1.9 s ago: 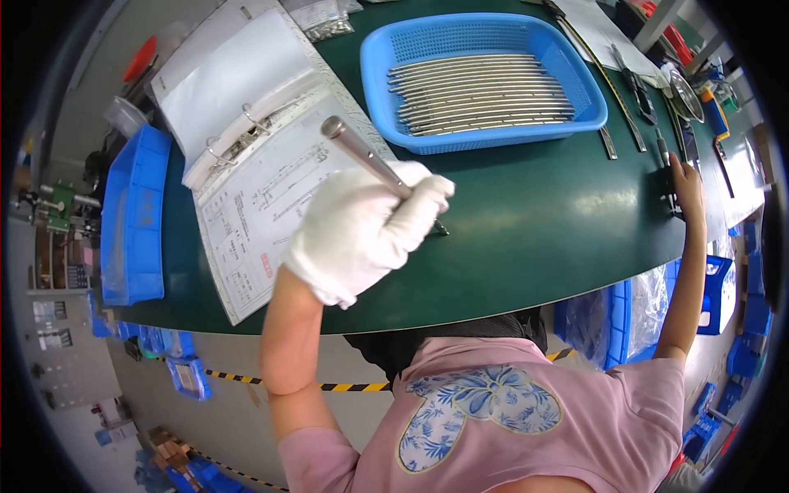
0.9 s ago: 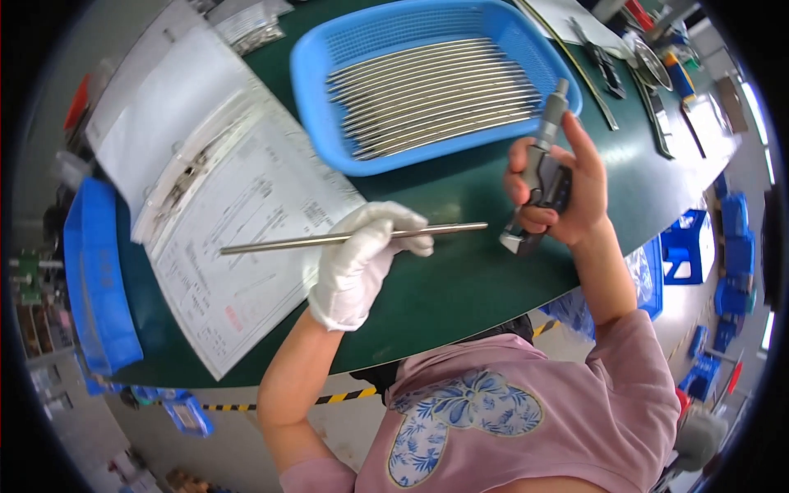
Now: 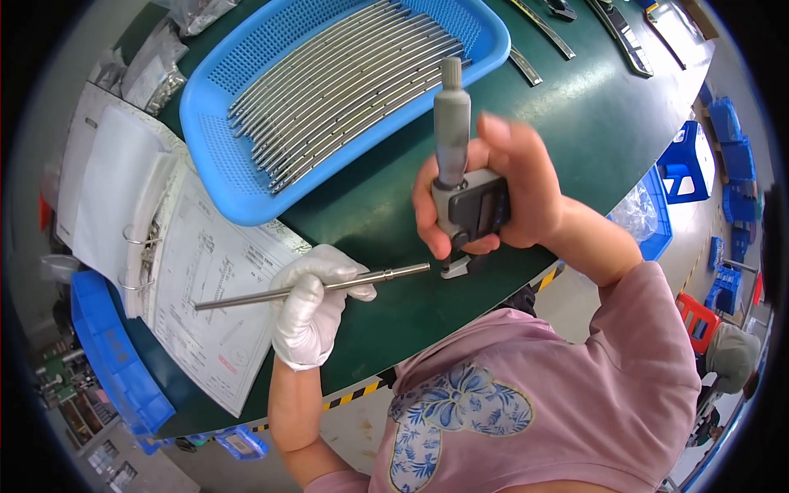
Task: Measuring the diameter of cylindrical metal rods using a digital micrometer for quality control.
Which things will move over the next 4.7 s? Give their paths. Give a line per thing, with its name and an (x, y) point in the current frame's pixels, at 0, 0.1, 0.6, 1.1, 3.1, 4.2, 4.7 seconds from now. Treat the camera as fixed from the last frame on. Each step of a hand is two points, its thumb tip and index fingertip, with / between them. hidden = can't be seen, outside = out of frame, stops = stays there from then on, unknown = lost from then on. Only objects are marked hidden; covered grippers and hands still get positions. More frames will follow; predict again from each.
steel rod: (314, 290) (318, 300) (314, 300) (259, 215) (266, 193) (318, 309) (301, 285)
digital micrometer: (466, 197) (452, 209) (455, 178) hidden hidden (453, 191) (463, 168)
left hand: (307, 284)/(348, 274) (307, 299)/(346, 287) (366, 292)/(380, 276) (339, 180)/(355, 152) (334, 152)/(355, 134) (335, 317)/(358, 295) (349, 275)/(373, 258)
right hand: (481, 109)/(429, 223) (434, 254)/(424, 233) (442, 224)/(428, 201) (436, 96)/(410, 101) (454, 41)/(441, 46) (459, 84)/(414, 204) (481, 78)/(430, 188)

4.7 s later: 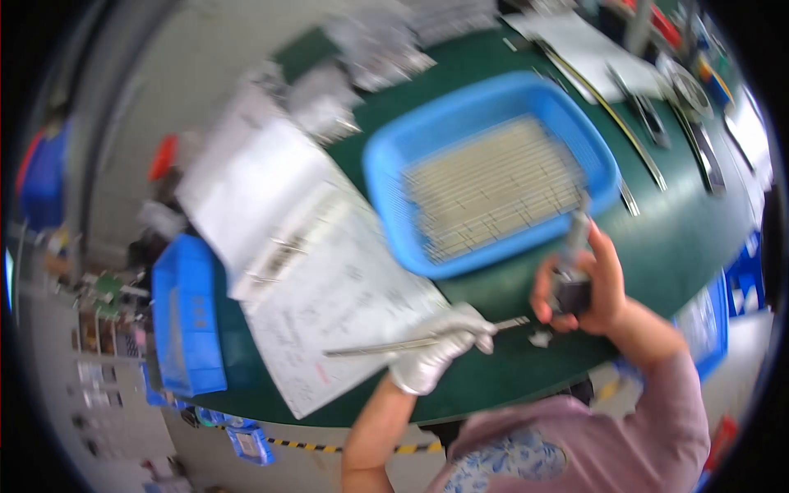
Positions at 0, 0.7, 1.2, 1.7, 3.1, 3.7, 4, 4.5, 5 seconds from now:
steel rod: (429, 340) (453, 312) (424, 338) (420, 355) (403, 354) stops
digital micrometer: (570, 283) (531, 245) (511, 286) (509, 310) (504, 308) (495, 310) (494, 314) (503, 311) (506, 312)
left hand: (470, 342)/(488, 335) (498, 298)/(521, 300) (462, 317)/(494, 313) (463, 350)/(481, 322) (453, 344)/(461, 332) (446, 345)/(460, 335) (444, 346)/(460, 339) (455, 343)/(465, 333) (458, 344)/(464, 330)
right hand: (594, 218)/(544, 294) (583, 183)/(516, 208) (534, 287)/(500, 245) (586, 272)/(572, 256) (588, 271)/(585, 255) (586, 259)/(583, 258) (580, 271)/(579, 269) (589, 276)/(587, 262) (588, 274)/(586, 264)

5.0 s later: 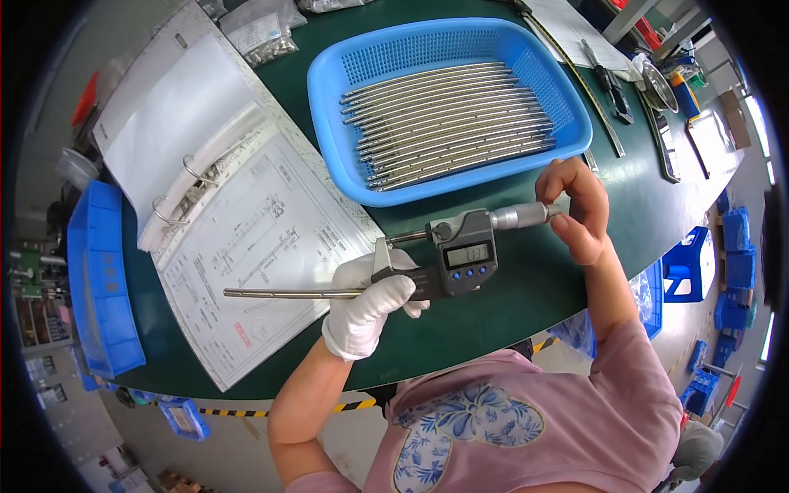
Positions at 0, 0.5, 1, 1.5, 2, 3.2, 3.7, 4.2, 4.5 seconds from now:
steel rod: (348, 293) (345, 291) (349, 294) (369, 311) (367, 287) (354, 288) stops
digital micrometer: (464, 244) (461, 240) (456, 239) (498, 250) (493, 231) (489, 226) (483, 226) (501, 218) (482, 228)
left hand: (408, 280)/(412, 266) (403, 278)/(407, 263) (399, 281)/(409, 268) (448, 290)/(445, 292) (434, 264)/(446, 272) (433, 267)/(443, 274) (427, 262)/(436, 271) unknown
right hand: (558, 209)/(553, 201) (550, 212)/(549, 202) (509, 280)/(507, 264) (550, 195)/(539, 231) (550, 226)/(549, 197) (558, 200)/(550, 190) (571, 201)/(557, 171) (571, 173)/(554, 184) (628, 226)/(624, 208)

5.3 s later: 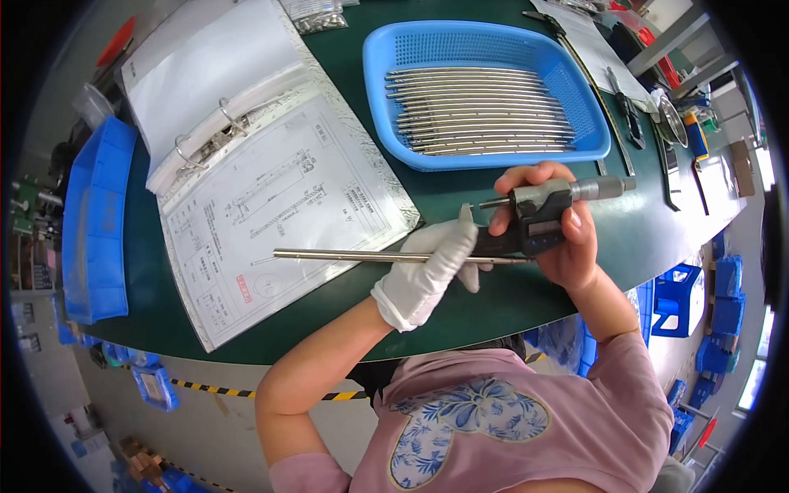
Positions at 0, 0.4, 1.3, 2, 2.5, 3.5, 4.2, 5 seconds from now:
steel rod: (407, 256) (388, 242) (414, 255) (413, 261) (415, 263) (419, 263) stops
digital micrometer: (540, 210) (580, 207) (549, 227) (543, 229) (535, 234) stops
left hand: (471, 231)/(485, 253) (404, 205)/(443, 233) (417, 218)/(441, 263) (421, 227)/(444, 270) (430, 233)/(446, 275) (436, 250)/(447, 272) (440, 253)/(451, 270) (442, 253)/(451, 270)
right hand: (580, 212)/(534, 166) (627, 175)/(578, 173) (572, 163)/(519, 230) (561, 169)/(513, 233) (546, 178)/(508, 234) (554, 170)/(507, 234) (543, 182)/(505, 231) (550, 175)/(505, 232)

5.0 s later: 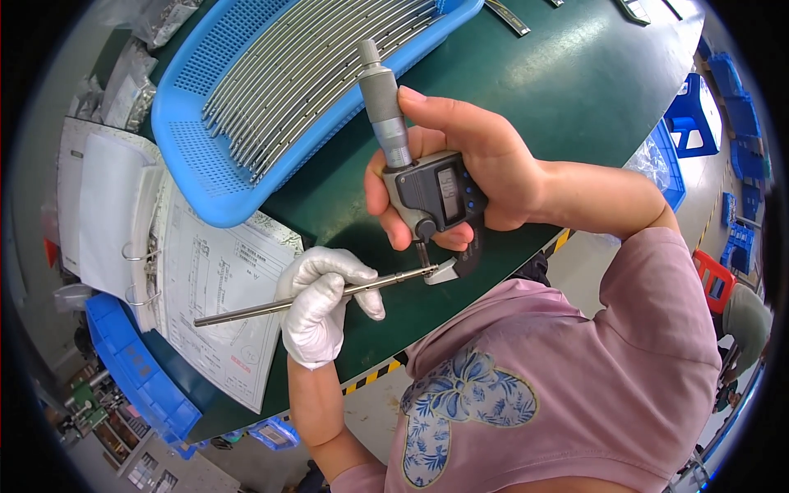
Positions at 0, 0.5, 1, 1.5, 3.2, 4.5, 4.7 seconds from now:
steel rod: (318, 297) (325, 295) (325, 297) (330, 294) (329, 298) (291, 297) (289, 291)
left hand: (331, 279)/(363, 277) (310, 278)/(357, 276) (315, 274)/(356, 275) (325, 278)/(364, 276) (336, 274)/(368, 274) (321, 274)/(346, 264) (326, 269)/(350, 259)
right hand: (402, 97)/(386, 213) (399, 89)/(383, 214) (407, 86)/(380, 206) (398, 89)/(384, 212) (398, 94)/(378, 216) (423, 101)/(386, 208) (426, 112)/(394, 202)

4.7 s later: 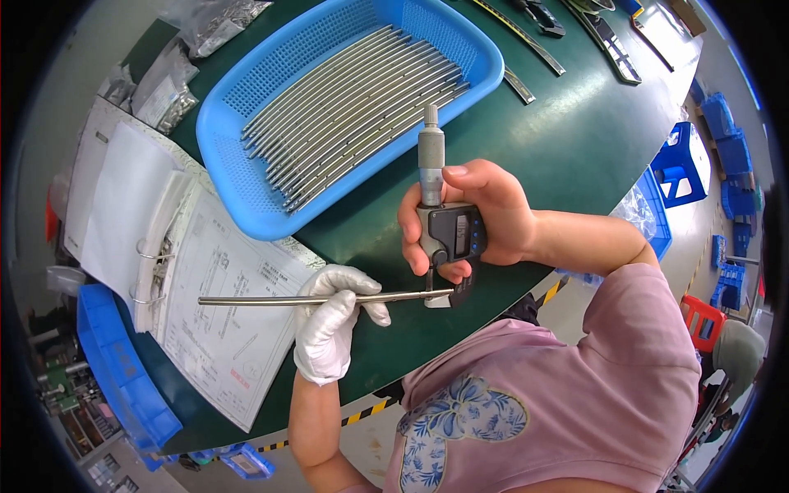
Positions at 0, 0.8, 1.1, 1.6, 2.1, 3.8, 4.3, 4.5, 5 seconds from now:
steel rod: (328, 299) (325, 286) (324, 274) (320, 276) (243, 202) (279, 173) stops
digital micrometer: (446, 228) (463, 218) (474, 205) (469, 206) (441, 233) (457, 76) (356, 24) (347, 30) (337, 28)
steel rod: hidden hidden hidden hidden hidden (90, 217) (109, 234) (113, 231) (115, 228)
left hand: (347, 293)/(367, 287) (367, 273)/(387, 273) (346, 255)/(397, 269) (342, 258)/(392, 271) (273, 185)/(277, 236) (53, 226)/(82, 199) (64, 236)/(96, 223) (68, 228)/(102, 215) (72, 226)/(106, 207)
right hand: (450, 166)/(415, 237) (479, 150)/(444, 221) (494, 123)/(457, 210) (483, 121)/(446, 208) (438, 147)/(409, 246) outside/(395, 48) outside/(249, 1) outside/(241, 21) outside/(224, 42)

